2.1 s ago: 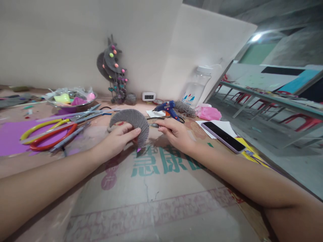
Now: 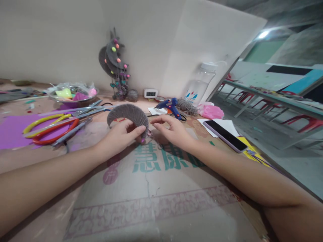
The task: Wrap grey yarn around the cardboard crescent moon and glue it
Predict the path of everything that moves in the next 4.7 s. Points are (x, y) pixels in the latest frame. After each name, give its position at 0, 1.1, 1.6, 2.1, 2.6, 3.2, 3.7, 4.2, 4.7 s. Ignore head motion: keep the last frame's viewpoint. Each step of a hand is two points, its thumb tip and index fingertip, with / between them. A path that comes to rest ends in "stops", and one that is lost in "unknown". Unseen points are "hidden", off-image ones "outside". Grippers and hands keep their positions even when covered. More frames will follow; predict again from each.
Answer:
grey yarn-wrapped crescent moon: (133, 113) (132, 114) (128, 111) stops
blue hot glue gun: (168, 105) (170, 104) (171, 115) (165, 130) (178, 120) (172, 129) stops
left hand: (146, 127)/(141, 137) (146, 129)/(141, 133) (143, 124)/(138, 130) (142, 122)/(138, 129) (141, 123)/(141, 128) (142, 123)/(138, 130) stops
right hand: (154, 125)/(150, 125) (174, 112)/(175, 105) (169, 126)/(165, 129) (168, 141)/(161, 142) (170, 126)/(171, 129) (165, 138)/(169, 137) stops

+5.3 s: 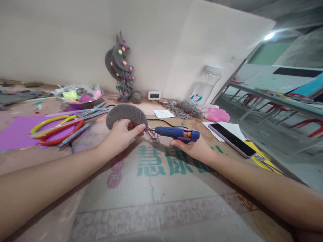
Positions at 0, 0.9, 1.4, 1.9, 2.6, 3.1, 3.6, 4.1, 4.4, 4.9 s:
grey yarn-wrapped crescent moon: (130, 112) (133, 114) (133, 113) (133, 114) (135, 115) (139, 119) (149, 121) (141, 104) (141, 109) (141, 112)
blue hot glue gun: (177, 134) (177, 107) (180, 108) stops
pink metal hair clip: (151, 134) (153, 134) (153, 135) (152, 133) (153, 134) (155, 136) (151, 135) (154, 130) stops
left hand: (146, 125)/(143, 133) (147, 126)/(143, 133) (147, 124)/(145, 133) (147, 126)/(143, 137) (148, 128)/(147, 141) (153, 134)/(149, 144) (149, 128)/(149, 134) (138, 120)/(139, 128) (139, 119)/(138, 128) (144, 122)/(142, 125)
right hand: (168, 140)/(173, 141) (174, 111)/(178, 110) (156, 131)/(152, 123) (152, 133)/(153, 135) (154, 129)/(152, 133) (155, 131)/(156, 135) (154, 132)/(152, 136) (159, 132)/(155, 131) (154, 134)/(153, 131) (156, 133)/(155, 136)

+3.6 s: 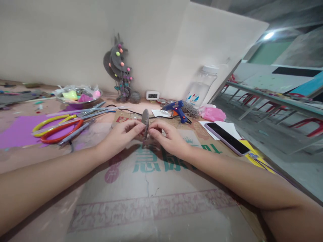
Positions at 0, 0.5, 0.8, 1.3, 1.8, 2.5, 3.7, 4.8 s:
grey yarn-wrapped crescent moon: (145, 120) (137, 104) (137, 108) (137, 111) (149, 116) (139, 110) (139, 111) (137, 113)
pink metal hair clip: (147, 134) (150, 129) (150, 127) (151, 127) (150, 127) (150, 127) (152, 127) (149, 132)
left hand: (145, 126)/(146, 132) (134, 119)/(136, 127) (135, 118)/(135, 127) (140, 121)/(139, 124) (148, 133)/(145, 135) (142, 123)/(139, 126) stops
right hand: (150, 131)/(149, 134) (154, 130)/(151, 129) (150, 132)/(149, 130) (152, 131)/(152, 134) (151, 130)/(149, 126) (153, 129)/(150, 128) (158, 130)/(149, 121) (157, 133)/(148, 127)

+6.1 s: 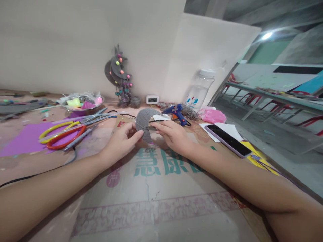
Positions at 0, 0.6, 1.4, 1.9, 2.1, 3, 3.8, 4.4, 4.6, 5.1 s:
grey yarn-wrapped crescent moon: (143, 118) (135, 103) (147, 86) (139, 56) (141, 60) (140, 113) stops
blue hot glue gun: (175, 111) (175, 111) (175, 111) (175, 111) (175, 111) (175, 110) (181, 125) (175, 135) stops
pink metal hair clip: (153, 128) (157, 120) (162, 125) stops
left hand: (144, 131)/(143, 133) (137, 114)/(135, 118) (150, 89)/(145, 96) (142, 66)/(140, 73) (142, 66)/(141, 74) (145, 120)/(141, 126) (143, 123)/(140, 127) (143, 123)/(139, 125) stops
right hand: (159, 131)/(150, 125) (163, 124)/(159, 118) (170, 121)/(168, 131) (141, 148)/(137, 134) (141, 147)/(132, 135) (178, 116)/(180, 110) (177, 130)/(176, 129) (170, 141)/(172, 140) stops

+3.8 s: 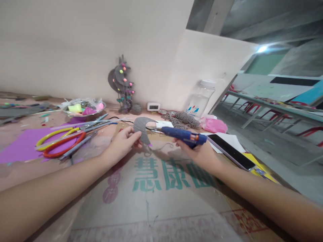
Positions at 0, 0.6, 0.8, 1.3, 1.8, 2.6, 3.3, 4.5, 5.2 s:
blue hot glue gun: (183, 136) (177, 147) (175, 147) (175, 148) (174, 148) (174, 148) (174, 148) (175, 147) (189, 119)
right hand: (179, 141)/(178, 139) (172, 152)/(174, 151) (171, 153)/(173, 153) (171, 153)/(172, 153) (170, 154)/(173, 155) (169, 154)/(174, 155) (170, 154)/(174, 154) (171, 152)/(175, 152) (186, 122)/(186, 124)

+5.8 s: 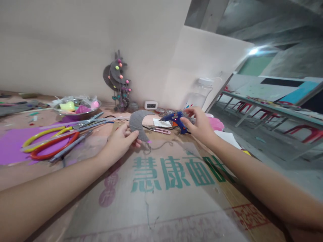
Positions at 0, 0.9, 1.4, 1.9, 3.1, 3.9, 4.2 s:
grey yarn-wrapped crescent moon: (136, 120) (138, 130) (130, 121) (125, 121) (140, 125) (140, 122) (141, 123)
left hand: (140, 132)/(138, 132) (145, 135)/(144, 134) (138, 128)/(136, 127) (132, 124)/(131, 122) (148, 146)/(143, 138) (149, 147)/(142, 138) (141, 135)/(143, 141)
right hand: (180, 118)/(183, 111) (156, 146)/(159, 145) (156, 152)/(154, 144) (187, 145)/(189, 144) (159, 141)/(158, 145) (161, 139)/(159, 144) (157, 143)/(154, 148)

